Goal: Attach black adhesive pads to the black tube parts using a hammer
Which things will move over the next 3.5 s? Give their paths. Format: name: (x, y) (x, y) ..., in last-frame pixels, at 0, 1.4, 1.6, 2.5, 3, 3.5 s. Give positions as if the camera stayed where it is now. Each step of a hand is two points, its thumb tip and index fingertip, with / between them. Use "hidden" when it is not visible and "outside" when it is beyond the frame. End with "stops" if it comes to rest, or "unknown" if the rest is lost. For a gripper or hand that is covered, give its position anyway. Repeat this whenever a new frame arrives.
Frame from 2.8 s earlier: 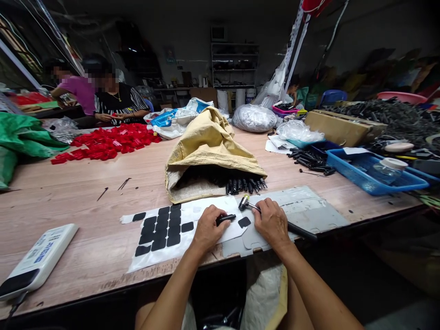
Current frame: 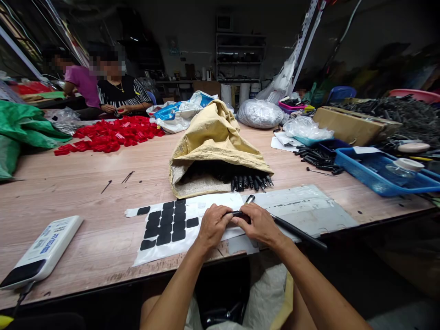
left hand: (231, 214)/(234, 216) (232, 214)/(225, 227) (231, 215)/(225, 227) (233, 217)/(234, 218) (228, 218)/(232, 216) (229, 215)/(232, 213)
right hand: (234, 219)/(243, 222) (234, 224)/(241, 223) (235, 223)/(240, 225) (235, 220)/(241, 223) (236, 220)/(235, 220) (254, 209)/(256, 202)

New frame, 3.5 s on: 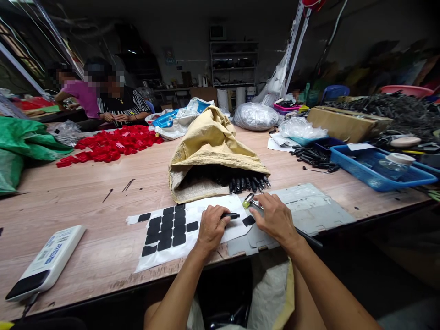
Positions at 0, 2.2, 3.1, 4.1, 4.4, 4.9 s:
small mallet with yellow tip and black handle: (281, 223) (281, 221) (281, 222) (279, 230) (275, 236) (274, 236)
right hand: (252, 210)/(253, 204) (259, 207)/(258, 207) (258, 207)/(258, 207) (257, 214)/(254, 207) (250, 223)/(241, 211) (251, 223)/(240, 211)

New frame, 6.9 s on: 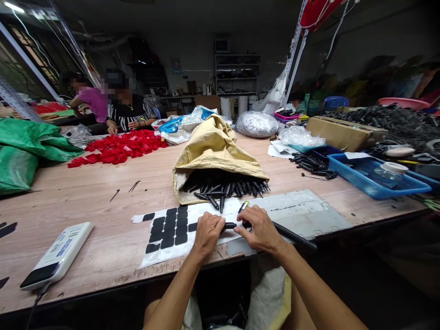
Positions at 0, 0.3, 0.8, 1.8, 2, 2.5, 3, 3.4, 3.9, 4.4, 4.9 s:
small mallet with yellow tip and black handle: (278, 226) (278, 226) (277, 228) (278, 227) (278, 227) (278, 227) (277, 233) (266, 240) (276, 231) (278, 221) (278, 220)
black tube part: (201, 196) (201, 196) (201, 196) (198, 193) (200, 197) (227, 219) stops
left hand: (225, 218)/(221, 233) (225, 218)/(221, 234) (230, 224)/(230, 229) (201, 195)/(204, 193) (201, 200)/(201, 197) (231, 223)/(230, 218) (228, 225)/(229, 220) (228, 225)/(229, 221) (228, 224)/(229, 220) (226, 217)/(229, 220) (225, 216)/(227, 222)
right hand: (235, 230)/(239, 224) (230, 231)/(235, 229) (248, 214)/(250, 213) (249, 214)/(249, 214) (248, 213)/(250, 214) (255, 213)/(257, 214) (252, 215)/(250, 210) (243, 224)/(236, 215) (252, 214)/(247, 205) (259, 212)/(251, 204) (257, 212)/(251, 204)

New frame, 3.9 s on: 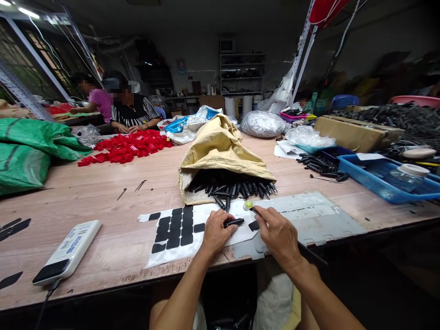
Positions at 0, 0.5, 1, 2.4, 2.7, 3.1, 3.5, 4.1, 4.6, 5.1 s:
small mallet with yellow tip and black handle: (285, 235) (287, 224) stops
black tube part: (233, 223) (233, 221) (232, 221) (233, 221) (233, 222) (251, 298) hidden hidden hidden hidden
black tube part: (219, 202) (219, 202) (219, 202) (219, 202) (219, 202) (219, 202) (219, 202) (219, 207) (233, 221) (233, 222)
left hand: (235, 225)/(236, 222) (232, 219)/(235, 222) (231, 217)/(234, 224) (231, 218)/(233, 226) (230, 217)/(234, 224) (251, 300)/(251, 300) (248, 287)/(252, 278) (221, 211)/(222, 207) (239, 223)/(239, 219) (236, 225)/(235, 220)

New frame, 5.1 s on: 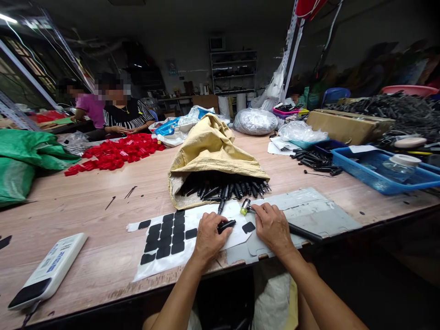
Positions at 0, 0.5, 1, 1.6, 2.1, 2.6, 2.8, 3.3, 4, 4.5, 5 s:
small mallet with yellow tip and black handle: (281, 224) (282, 224) (281, 224) (282, 224) (282, 224) (282, 225) (281, 224) (282, 224) (285, 238) (270, 246) (274, 247)
left hand: (229, 228)/(228, 223) (228, 228)/(228, 222) (228, 227)/(228, 222) (228, 229)/(227, 221) (228, 227)/(225, 223) (210, 204)/(152, 184) (207, 214)/(142, 196) (225, 228)/(222, 221) (226, 231)/(226, 225) stops
right hand: (258, 215)/(252, 207) (258, 215)/(252, 207) (258, 215)/(252, 207) (258, 215)/(252, 207) (258, 215)/(252, 207) (258, 215)/(252, 207) (258, 215)/(252, 207) (258, 215)/(252, 207) (259, 222)/(256, 217) (245, 228)/(234, 216) (248, 228)/(236, 215)

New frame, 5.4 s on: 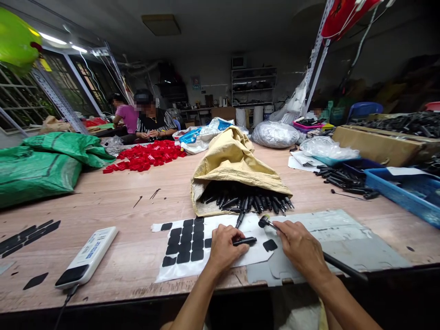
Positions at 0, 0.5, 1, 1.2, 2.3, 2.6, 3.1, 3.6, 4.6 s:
small mallet with yellow tip and black handle: (311, 250) (305, 241) (305, 240) (305, 240) (305, 241) (306, 240) (308, 244) (296, 264) (312, 244)
black tube part: (244, 241) (241, 233) (234, 228) (240, 241) hidden hidden hidden hidden hidden
black tube part: (240, 220) (240, 220) (240, 220) (240, 220) (240, 218) (246, 233) (246, 238) stops
left hand: (247, 246)/(245, 241) (241, 228)/(240, 242) (229, 220)/(235, 236) (238, 236)/(241, 252) (241, 222)/(236, 219) (243, 236)/(243, 232) (248, 241)/(247, 236) (248, 240)/(249, 237) (243, 241)/(244, 235)
right hand: (282, 231)/(273, 224) (281, 229)/(273, 222) (280, 229)/(274, 222) (280, 230)/(274, 222) (280, 229)/(274, 222) (280, 229)/(277, 226) (283, 227)/(277, 221) (272, 245)/(257, 230) (284, 230)/(278, 225)

